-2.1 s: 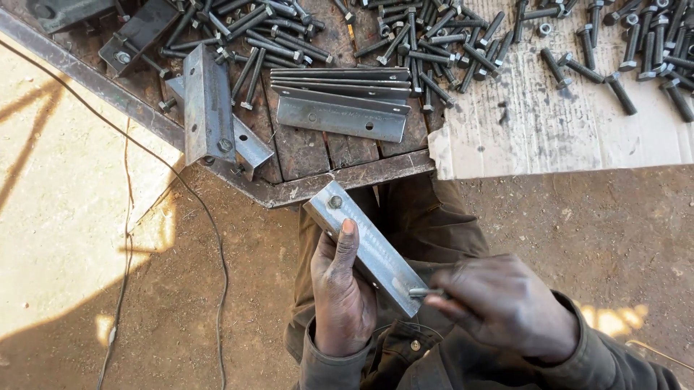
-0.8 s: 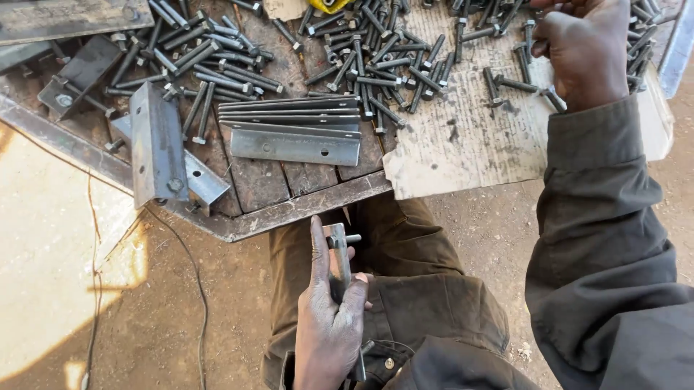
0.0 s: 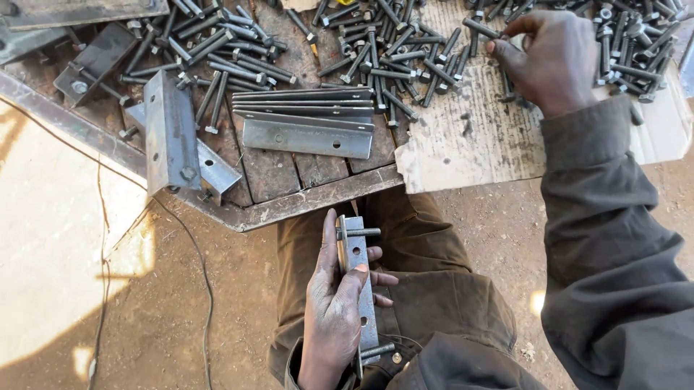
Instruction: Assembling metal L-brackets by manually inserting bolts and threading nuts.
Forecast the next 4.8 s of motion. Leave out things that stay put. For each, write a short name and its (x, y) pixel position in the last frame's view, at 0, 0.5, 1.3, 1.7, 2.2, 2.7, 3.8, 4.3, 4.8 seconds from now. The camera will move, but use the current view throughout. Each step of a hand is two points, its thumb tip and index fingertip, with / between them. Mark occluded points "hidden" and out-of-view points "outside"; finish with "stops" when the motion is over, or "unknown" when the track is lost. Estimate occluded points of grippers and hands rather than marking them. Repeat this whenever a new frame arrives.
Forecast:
steel L-bracket: (358, 292) (367, 295) (383, 300) (371, 304) (375, 307) (370, 309) (318, 298) (318, 296) (322, 293)
hex bolt: (376, 351) (378, 359) (394, 371) (382, 378) (382, 384) (377, 387) (353, 350) (356, 349) (358, 342)
hex nut: hidden hidden hidden (390, 232) (395, 237) (386, 241) (300, 229) (304, 227) (308, 223)
left hand: (361, 264)/(329, 215) (369, 280)/(335, 212) (382, 296)/(353, 217) (372, 293)/(346, 215) (375, 298)/(354, 216) (373, 301)/(353, 218) (313, 279)/(270, 229) (315, 279)/(271, 230) (316, 273)/(286, 227)
right hand: (485, 47)/(505, 35) (429, 186)/(435, 190) (400, 229)/(425, 257) (423, 234)/(410, 235) (420, 235)/(409, 223) (418, 232)/(409, 238) (372, 355)/(369, 330) (370, 358)/(370, 335) (369, 341)/(371, 321)

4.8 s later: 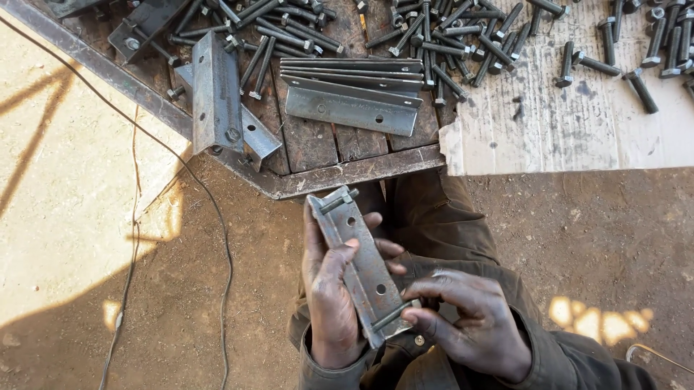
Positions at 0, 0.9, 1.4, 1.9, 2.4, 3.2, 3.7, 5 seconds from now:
steel L-bracket: (359, 265) (358, 260) (362, 262) (373, 263) (367, 266) (365, 265) (363, 265) (346, 263)
hex bolt: (393, 316) (396, 313) (394, 313) (401, 317) (399, 318) (397, 318) (394, 319) (376, 311)
hex nut: (346, 196) (336, 193) (343, 193) (360, 194) (351, 194) (349, 194) (346, 196) hidden
left hand: (355, 245)/(326, 197) (359, 250)/(346, 211) (362, 250)/(354, 215) (374, 255)/(370, 216) (370, 255)/(363, 219) (369, 254)/(359, 213) (368, 256)/(356, 217) (344, 241)/(329, 217)
right hand: (405, 316)/(407, 297) (456, 319)/(425, 276) (426, 300)/(409, 288) (428, 319)/(418, 300) (427, 313)/(421, 269) (423, 311)/(426, 262) (414, 318)/(418, 268) (298, 25)/(317, 11)

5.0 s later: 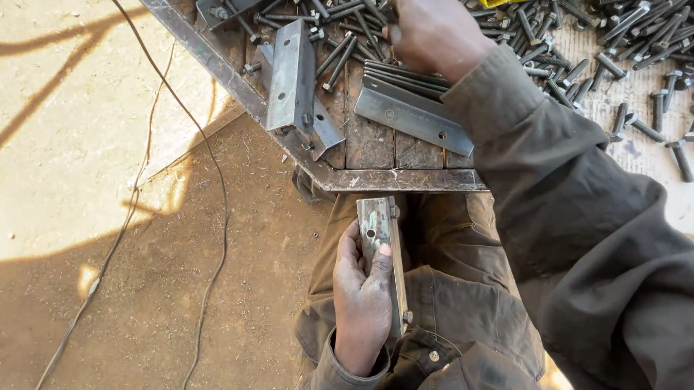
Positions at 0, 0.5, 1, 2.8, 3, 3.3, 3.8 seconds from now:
steel L-bracket: (383, 265) (395, 265) (416, 275) (389, 288) stops
hex bolt: (407, 317) hidden hidden (422, 339) (419, 336) (418, 338) (419, 343)
long hex bolt: hidden (439, 29) (415, 231) (378, 234) (362, 245) hidden hidden
long hex bolt: hidden hidden (433, 237) (390, 323) (386, 323) (384, 323) (381, 326)
left hand: (387, 244)/(372, 218) (384, 243)/(383, 236) (403, 249)/(393, 226) (378, 241)/(386, 230) (372, 237)/(385, 223) (371, 237)/(384, 226) (355, 233)/(376, 230)
right hand: (379, 34)/(398, 26) (425, 34)/(409, 44) (406, 247)/(412, 233) unknown

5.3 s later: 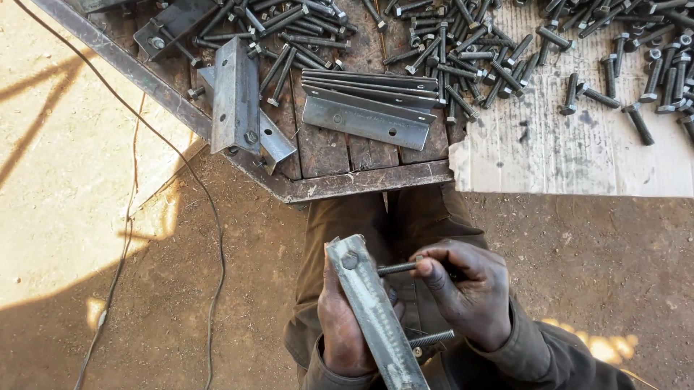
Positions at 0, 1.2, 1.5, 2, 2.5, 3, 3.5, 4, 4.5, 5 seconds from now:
steel L-bracket: (376, 317) (370, 312) (368, 311) (373, 285) (360, 296) (370, 303) (350, 303) (352, 303) (350, 302) outside
hex bolt: hidden hidden hidden (404, 327) (392, 345) (396, 363) (375, 364) (378, 365) (376, 366) hidden
long hex bolt: (396, 268) (394, 272) (391, 271) (377, 257) (361, 242) (377, 247) (364, 248) (366, 247) (363, 246) hidden
long hex bolt: (430, 339) (426, 348) (425, 345) (416, 322) (407, 300) (417, 316) (398, 319) (400, 319) (400, 317) hidden
hex nut: (421, 263) (409, 269) (404, 269) (386, 254) (368, 238) (386, 243) (373, 242) (375, 241) (372, 241) hidden
hex nut: hidden hidden hidden (439, 248) (429, 291) (437, 307) (420, 308) (418, 308) (409, 312) hidden
left hand: (321, 251)/(371, 268) (332, 251)/(376, 263) (329, 247)/(373, 263) (315, 240)/(352, 227) (328, 242)/(343, 253) (331, 250)/(359, 248) (299, 253)/(347, 254) (301, 247)/(348, 249) (296, 252)/(344, 248) outside
right hand: (419, 261)/(418, 265) (434, 271)/(409, 259) (439, 251)/(423, 271) (439, 259)/(421, 239) (425, 299)/(412, 290) (450, 286)/(449, 323) (453, 290)/(438, 321) (447, 315)/(407, 289) (433, 299)/(430, 337) (428, 281)/(418, 299)

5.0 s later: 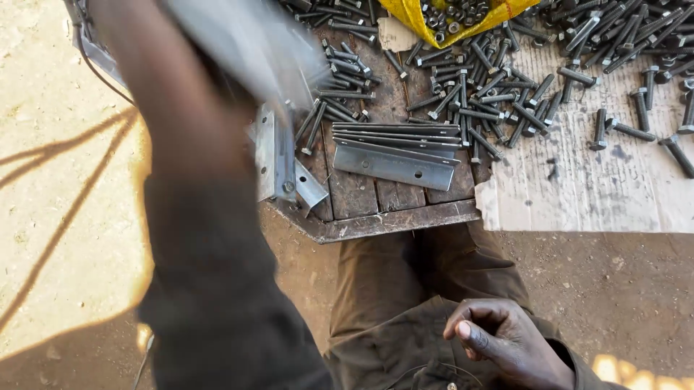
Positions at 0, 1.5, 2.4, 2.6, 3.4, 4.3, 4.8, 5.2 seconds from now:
steel L-bracket: (275, 154) (334, 269) (377, 289) (374, 292) (371, 284) (374, 288) (388, 309) (374, 321)
long hex bolt: hidden hidden (399, 287) (384, 255) (346, 248) (346, 253) (359, 278) (373, 278)
long hex bolt: hidden (361, 75) (385, 275) (391, 228) (409, 325) (391, 319) (397, 348) (368, 363)
left hand: (219, 49)/(261, 67) (330, 270)/(324, 257) (373, 282)/(355, 249) (373, 287)/(350, 251) (364, 280)/(335, 248) (359, 285)/(336, 253) (377, 292)/(367, 272) (345, 275)/(362, 265)
right hand: (456, 323)/(447, 340) (365, 84)/(361, 74) (407, 295)/(386, 275) (416, 255)/(397, 235) (430, 340)/(419, 322) (416, 241)/(381, 222) unknown

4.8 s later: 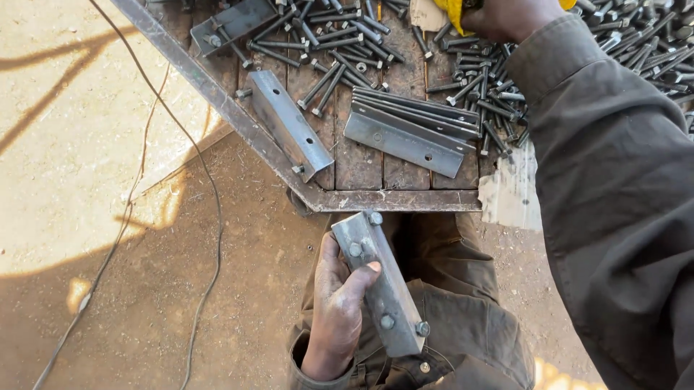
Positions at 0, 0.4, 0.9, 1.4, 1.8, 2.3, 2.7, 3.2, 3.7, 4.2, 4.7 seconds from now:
steel L-bracket: (380, 284) (365, 293) (377, 314) (395, 326) (414, 335) (389, 325) (384, 324) (389, 326) (388, 322) (374, 312) (380, 316)
long hex bolt: (356, 249) (371, 250) (392, 251) (415, 264) (438, 285) (412, 276) (406, 280) (412, 282) (404, 270) (384, 258) (392, 263)
long hex bolt: (387, 322) (358, 333) (415, 332) (436, 345) (451, 359) (440, 358) (437, 363) (440, 360) (434, 337) (419, 320) (426, 331)
hex nut: hidden hidden (434, 230) (430, 261) (452, 284) (431, 277) (423, 280) (433, 282) (410, 268) (389, 256) (396, 262)
hex nut: hidden hidden hidden hidden hidden hidden hidden hidden (446, 274) (447, 305) (447, 324)
left hand: (373, 265)/(364, 244) (345, 242)/(362, 236) (327, 247)/(382, 244) (347, 258)/(403, 267) (372, 267)/(421, 274) (344, 253)/(390, 259) (341, 256)/(386, 256) (343, 256)/(392, 276) (336, 251)/(382, 262) (317, 250)/(364, 267) (323, 250)/(371, 267)

